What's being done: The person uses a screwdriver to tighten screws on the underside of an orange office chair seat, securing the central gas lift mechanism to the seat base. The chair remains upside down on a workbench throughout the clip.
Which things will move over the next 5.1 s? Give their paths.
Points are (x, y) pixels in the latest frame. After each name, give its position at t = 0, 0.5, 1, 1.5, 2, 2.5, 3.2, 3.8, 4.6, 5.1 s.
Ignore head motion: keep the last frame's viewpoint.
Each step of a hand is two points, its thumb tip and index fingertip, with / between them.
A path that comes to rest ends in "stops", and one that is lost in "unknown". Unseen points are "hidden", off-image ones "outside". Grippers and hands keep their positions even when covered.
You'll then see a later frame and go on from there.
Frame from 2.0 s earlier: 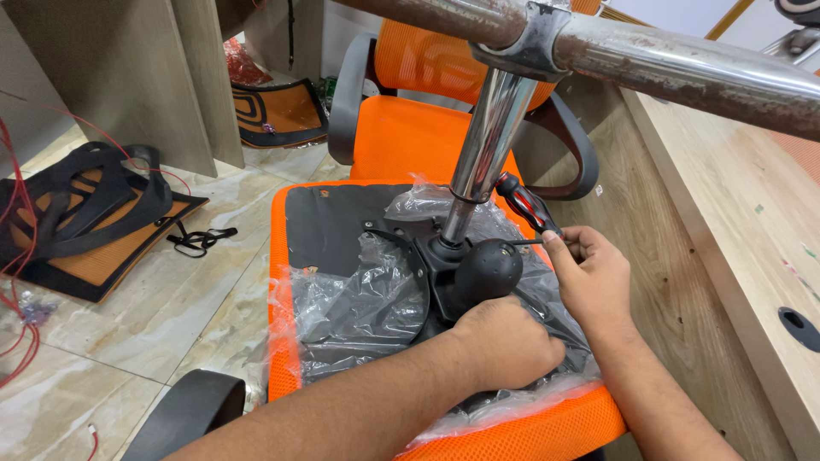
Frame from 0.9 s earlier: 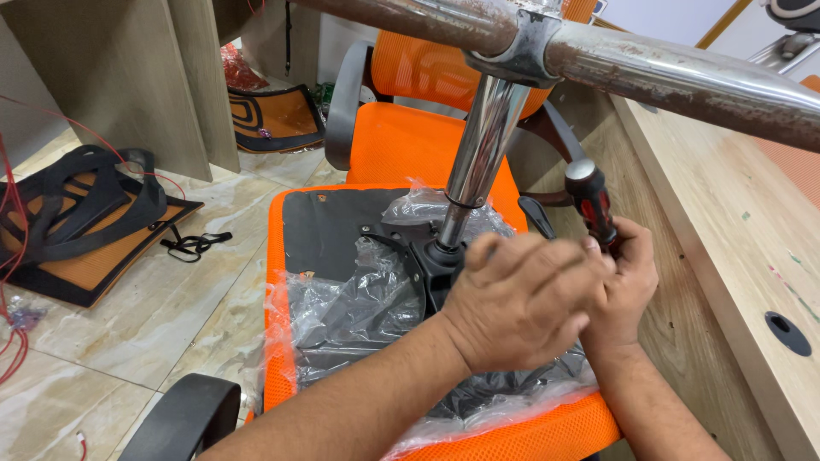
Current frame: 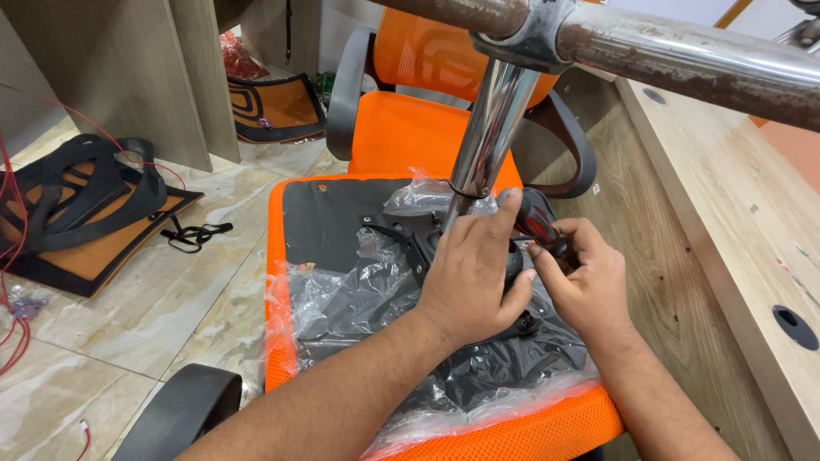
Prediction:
red and black screwdriver: (546, 233) (554, 232) (565, 226) (562, 224) (567, 230) (563, 235) (579, 237) (604, 235) (581, 229) (552, 235)
left hand: (527, 278)/(511, 192) (525, 278)/(509, 219) (532, 290)/(502, 244) (530, 283)/(502, 238) (529, 286)/(500, 238) (511, 259)/(498, 239) stops
right hand: (534, 247)/(550, 235) (553, 251)/(554, 245) (551, 240)/(548, 226) (536, 246)/(546, 228) (538, 245)/(542, 236) (543, 241)/(548, 237) (553, 234)/(552, 238) (583, 226)/(583, 227) (550, 233)/(557, 230) (528, 246)/(539, 238)

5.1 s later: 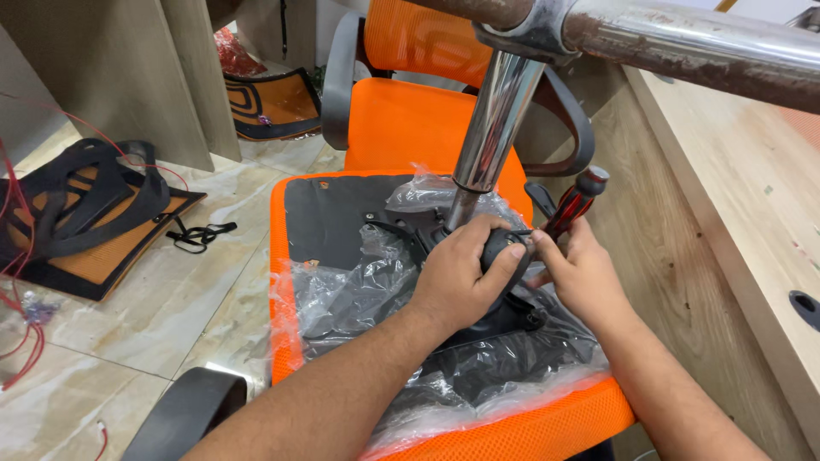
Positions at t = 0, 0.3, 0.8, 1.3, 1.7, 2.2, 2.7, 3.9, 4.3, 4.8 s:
red and black screwdriver: (562, 220) (573, 217) (614, 216) (568, 216) (573, 215) (595, 185) (540, 198) (550, 201) (554, 202) (579, 207)
left hand: (519, 250)/(507, 231) (522, 249)/(508, 230) (522, 249)/(509, 230) (520, 248)/(507, 229) (538, 270)/(508, 229) (542, 276)/(509, 230) (541, 275)/(510, 228) (541, 278)/(510, 230) (541, 274)/(511, 230) (528, 257)/(504, 241)
right hand: (539, 233)/(549, 223) (548, 229)/(558, 227) (588, 216)/(600, 210) (545, 232)/(556, 230) (547, 229)/(560, 229) (571, 194)/(575, 182) (518, 222)/(519, 209) (524, 225)/(528, 210) (523, 224)/(534, 216) (557, 215)/(554, 213)

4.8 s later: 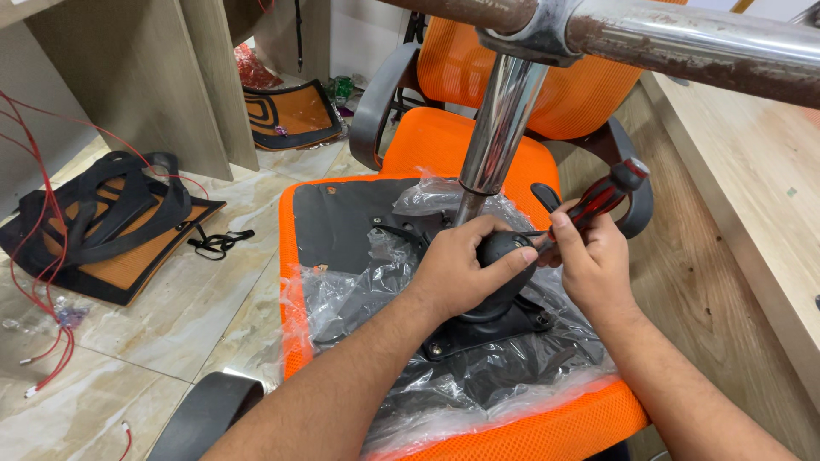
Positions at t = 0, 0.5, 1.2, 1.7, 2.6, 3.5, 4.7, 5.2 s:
red and black screwdriver: (583, 210) (582, 209) (554, 221) (581, 211) (572, 215) (586, 211) (572, 211) (585, 210)
right hand: (561, 218)/(559, 217) (563, 216)/(558, 218) (538, 224)/(540, 231) (565, 212)/(563, 218) (541, 222)/(552, 225) (556, 217)/(566, 224) (541, 218)/(552, 221) (550, 216)/(559, 222)

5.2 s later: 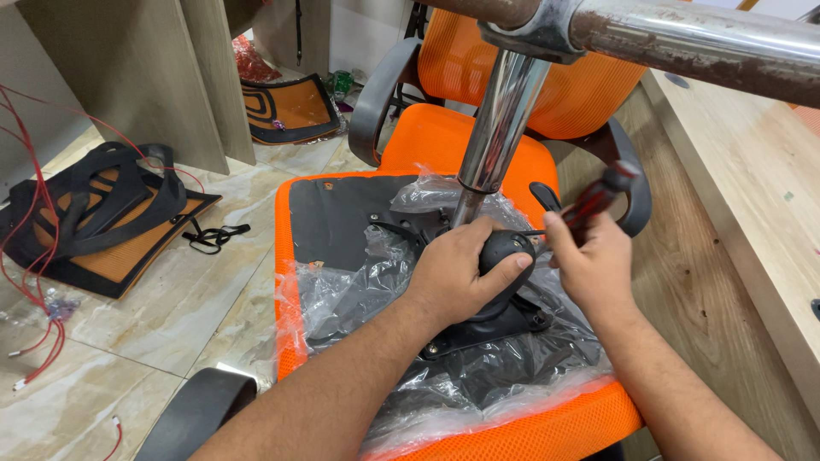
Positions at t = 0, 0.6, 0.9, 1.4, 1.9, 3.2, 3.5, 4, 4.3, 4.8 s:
red and black screwdriver: (584, 213) (569, 214) (604, 211) (562, 214) (589, 213) (574, 217) (616, 214) (570, 216) (568, 216) (618, 215)
right hand: (550, 218)/(559, 224) (539, 226)/(551, 229) (571, 206)/(582, 209) (531, 227)/(546, 225) (560, 217)/(567, 218) (543, 225)/(552, 227) (591, 205)/(599, 208) (543, 224)/(554, 227) (539, 226)/(553, 225) (590, 210)/(595, 209)

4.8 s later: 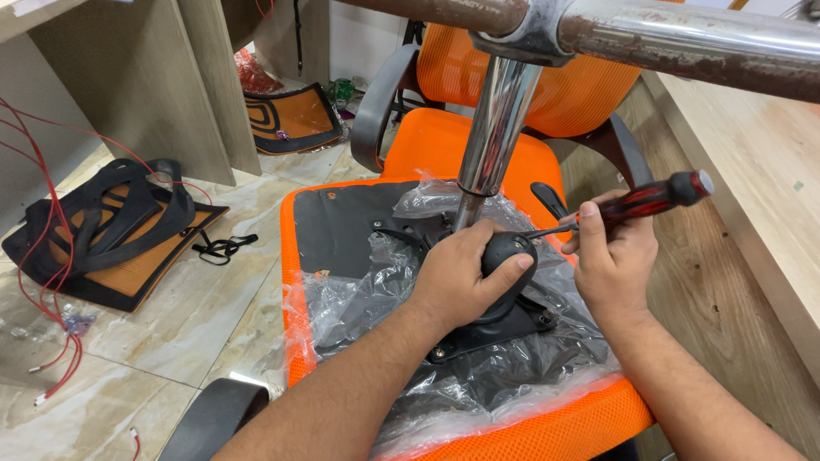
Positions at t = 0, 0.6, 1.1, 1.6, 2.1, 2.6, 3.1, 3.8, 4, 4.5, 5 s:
red and black screwdriver: (618, 211) (531, 228) (611, 211) (573, 209) (593, 212) (607, 212) (545, 224) (554, 221) (582, 214) stops
right hand: (590, 208)/(595, 207) (522, 247)/(538, 244) (589, 206)/(589, 211) (551, 216)/(561, 214) (568, 208)/(573, 211) (582, 210)/(586, 211) (527, 239)/(536, 223) (537, 234)/(548, 222) (556, 219)/(563, 219) (551, 217)/(565, 217) (552, 218)/(563, 211)

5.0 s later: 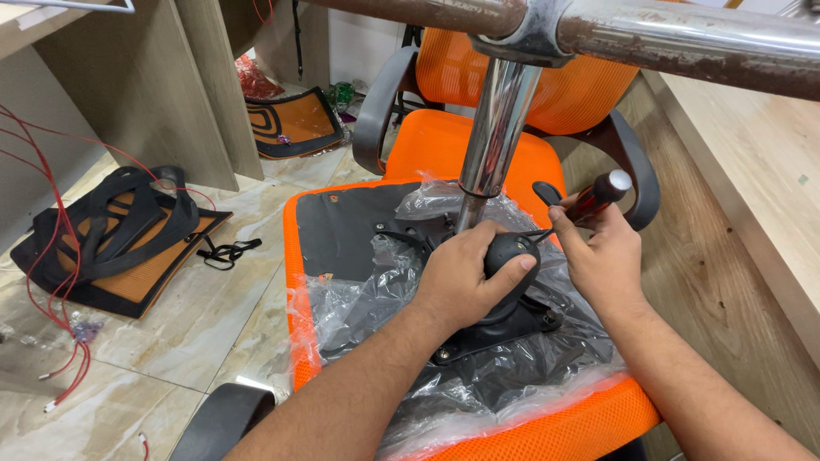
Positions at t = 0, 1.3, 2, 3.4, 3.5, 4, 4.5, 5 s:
red and black screwdriver: (579, 210) (582, 210) (552, 244) (544, 257) (545, 247) (549, 243) (599, 209) (590, 209)
right hand: (555, 213)/(566, 206) (551, 211)/(556, 203) (529, 248)/(537, 226) (545, 272)/(533, 237) (549, 260)/(540, 231) (538, 257)/(541, 236) (582, 199)/(584, 212) (576, 204)/(578, 218)

